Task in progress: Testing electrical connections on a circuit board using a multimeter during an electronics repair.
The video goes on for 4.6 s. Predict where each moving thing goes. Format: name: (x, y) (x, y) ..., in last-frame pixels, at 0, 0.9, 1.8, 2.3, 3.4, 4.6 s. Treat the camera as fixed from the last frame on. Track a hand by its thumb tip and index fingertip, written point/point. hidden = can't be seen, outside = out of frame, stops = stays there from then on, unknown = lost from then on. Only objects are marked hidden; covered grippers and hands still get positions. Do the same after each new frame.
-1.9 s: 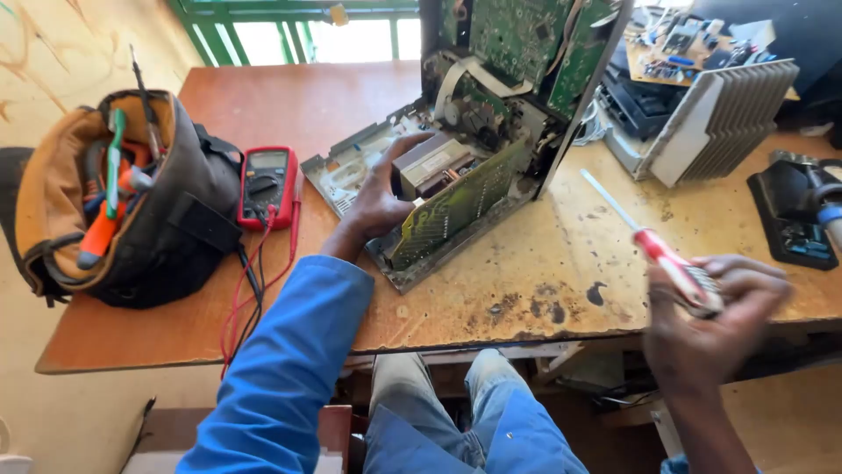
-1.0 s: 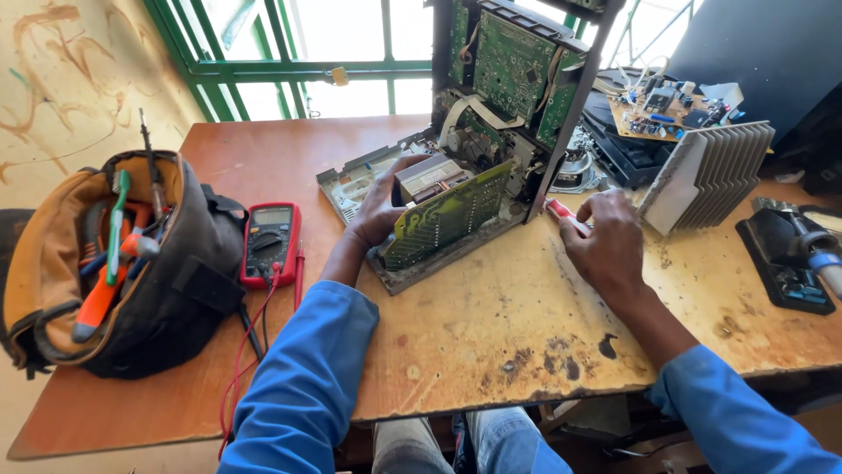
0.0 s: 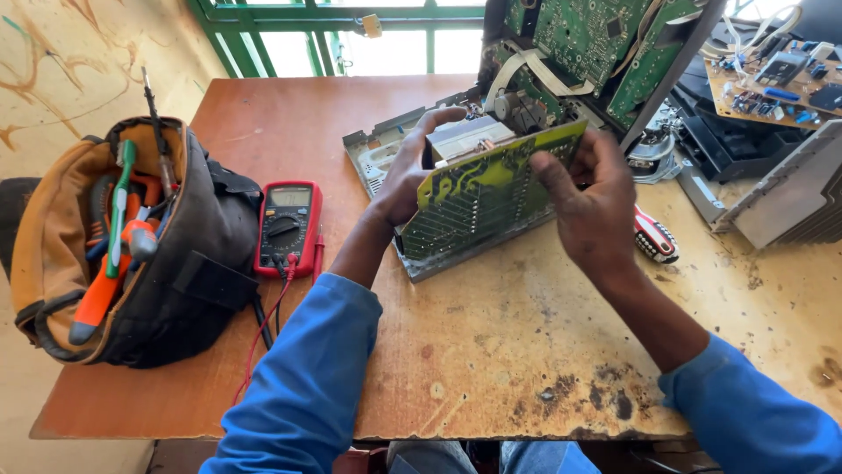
green circuit board with transformer: (487, 188) (574, 255) (562, 254) (557, 243) stops
red multimeter: (287, 228) (287, 228) (287, 228) (303, 201) (304, 245) (315, 209)
red test probe: (317, 259) (317, 259) (317, 259) (317, 259) hidden (408, 329)
left hand: (468, 181)/(468, 110) (446, 220)/(459, 201) (485, 242)/(500, 242) (325, 175)/(263, 158) (289, 200)/(317, 196) (364, 180)/(276, 168)
right hand: (530, 153)/(554, 143) (615, 205)/(654, 217) (592, 208)/(617, 212) (591, 202)/(639, 225) (334, 309)/(344, 271) (399, 335)/(403, 324)

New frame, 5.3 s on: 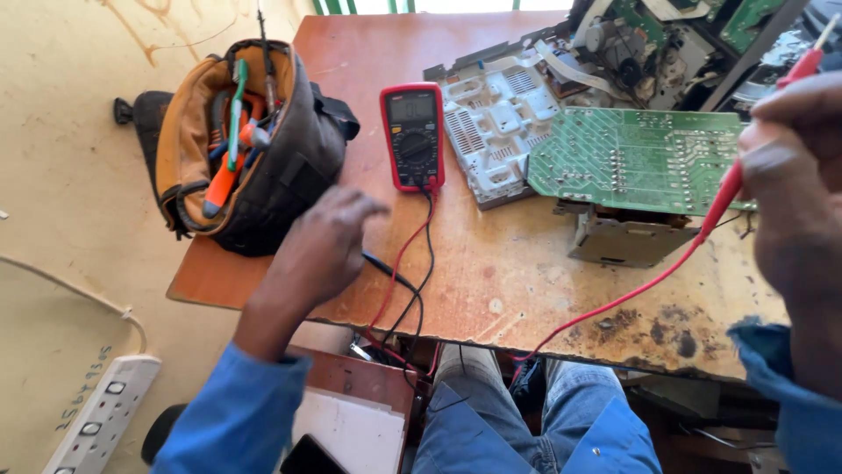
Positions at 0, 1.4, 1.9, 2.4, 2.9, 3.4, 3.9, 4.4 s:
red test probe: (756, 147) (658, 182) (661, 194) (673, 194) (676, 203) stops
black test probe: (383, 267) (530, 198) (533, 205) (528, 205) (515, 196) stops
left hand: (350, 231)/(388, 215) (566, 200)/(566, 171) (568, 205)/(573, 183) (566, 200)/(570, 179) (552, 187)/(547, 183) stops
right hand: (759, 128)/(757, 115) (630, 185)/(603, 164) (628, 195)/(606, 176) (640, 185)/(616, 172) (627, 193)/(618, 190) stops

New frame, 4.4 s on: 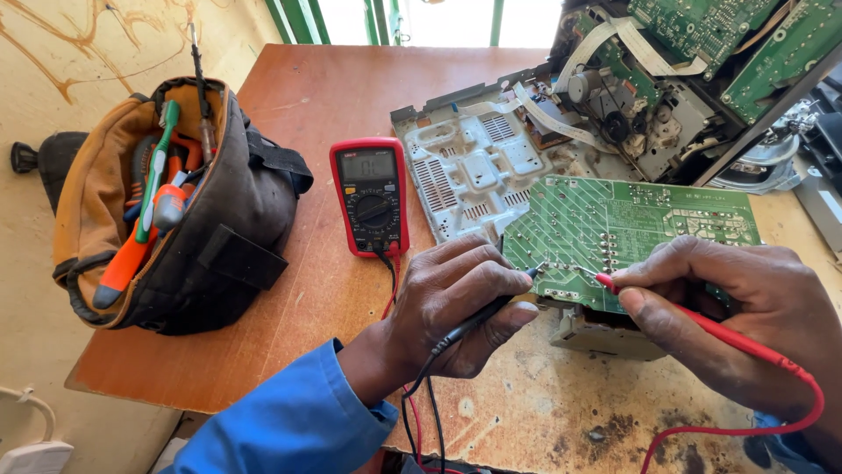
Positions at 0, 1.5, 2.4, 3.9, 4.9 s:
red test probe: (691, 319) (677, 315) (686, 311) (752, 166) (756, 180)
black test probe: (482, 313) (496, 323) (507, 326) (586, 212) (572, 229)
left hand: (531, 311)/(525, 291) (546, 319)/(542, 296) (555, 318)/(553, 303) (624, 220)/(633, 200) (621, 232)/(614, 218)
right hand: (624, 297)/(615, 293) (620, 304)/(596, 281) (628, 296)/(617, 287) (710, 165)/(691, 173) (705, 173)/(691, 185)

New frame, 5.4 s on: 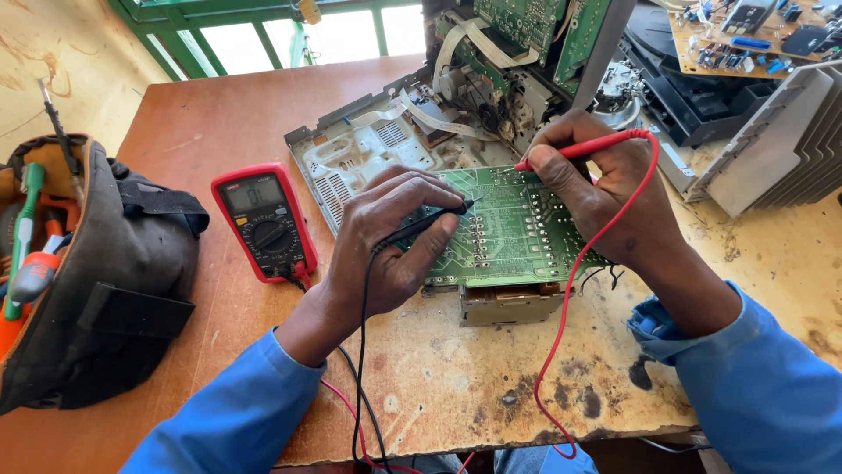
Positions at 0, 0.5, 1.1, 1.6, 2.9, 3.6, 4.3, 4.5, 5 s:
red test probe: (576, 150) (575, 156) (579, 166) (578, 171) (625, 169) (629, 184) (625, 202) (632, 203) (634, 215)
black test probe: (424, 225) (425, 228) (429, 237) (427, 239) (413, 247) (409, 255) (406, 253) (405, 256) (411, 262)
left hand: (459, 215)/(461, 211) (459, 221)/(463, 217) (465, 231)/(465, 229) (465, 232)/(466, 230) (452, 228)/(453, 233) (444, 225)/(442, 238) (445, 226)/(435, 242) (444, 229)/(434, 243) (448, 243)/(442, 246)
right hand: (535, 151)/(531, 163) (533, 153)/(532, 167) (530, 162)/(536, 175) (532, 170)/(538, 180) (574, 161)/(567, 164) (581, 167)/(582, 185) (576, 180)/(585, 197) (589, 173)/(575, 176) (580, 180)/(564, 209)

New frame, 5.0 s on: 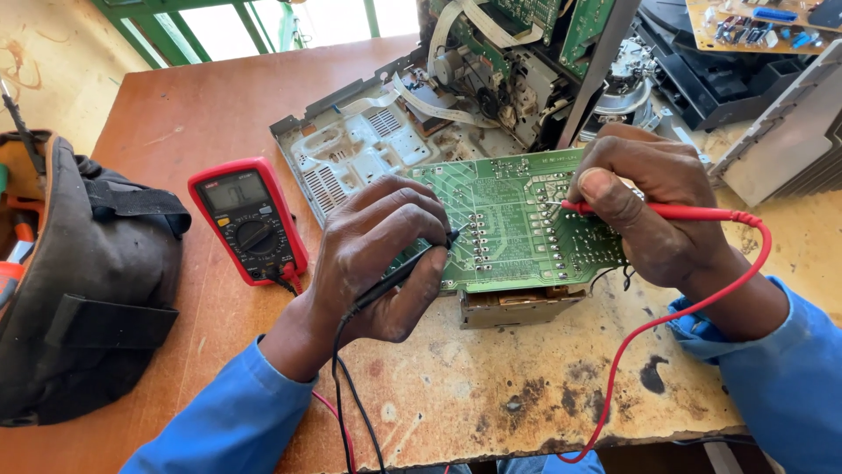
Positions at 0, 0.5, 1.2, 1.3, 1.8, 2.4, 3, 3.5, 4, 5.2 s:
red test probe: (654, 211) (653, 210) (588, 226) (582, 225) (565, 223) (567, 224) (567, 227) (593, 230) (579, 230) (573, 230)
black test probe: (405, 270) (417, 279) (399, 297) (398, 294) (397, 288) (389, 287) (383, 284) (394, 244) (394, 234) (391, 237)
left hand: (446, 249)/(440, 249) (456, 258)/(447, 253) (455, 306)/(454, 291) (457, 307)/(452, 289) (458, 315)/(446, 277) (452, 285)/(440, 269) (447, 289)/(440, 278) (438, 258)/(444, 226) (437, 237)/(442, 219) (436, 243)/(440, 219)
right hand: (593, 173)/(573, 204) (592, 172)/(573, 207) (536, 235)/(522, 201) (538, 229)/(511, 201) (527, 241)/(515, 211) (530, 238)/(517, 215) (529, 237)/(519, 216) (546, 236)/(538, 227) (535, 236)/(527, 220) (530, 237)/(524, 223)

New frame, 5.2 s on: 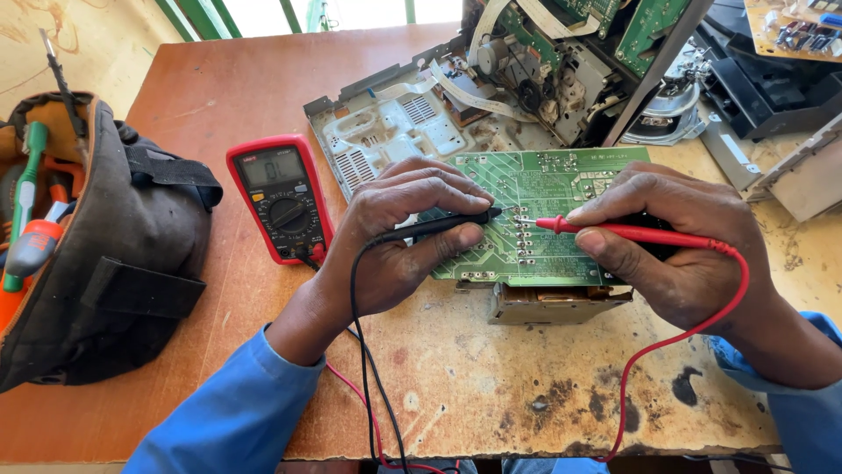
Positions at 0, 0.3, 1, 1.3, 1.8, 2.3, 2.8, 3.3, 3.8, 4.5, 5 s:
black test probe: (437, 225) (436, 226) (430, 226) (432, 231) (434, 233) (434, 233) (433, 232) (434, 240) stops
left hand: (485, 235)/(489, 211) (485, 236)/(489, 212) (479, 240)/(485, 215) (484, 244)/(487, 227) (487, 244)/(490, 229) (487, 243)/(490, 228) (485, 244)/(488, 228) (485, 243)/(484, 232) stops

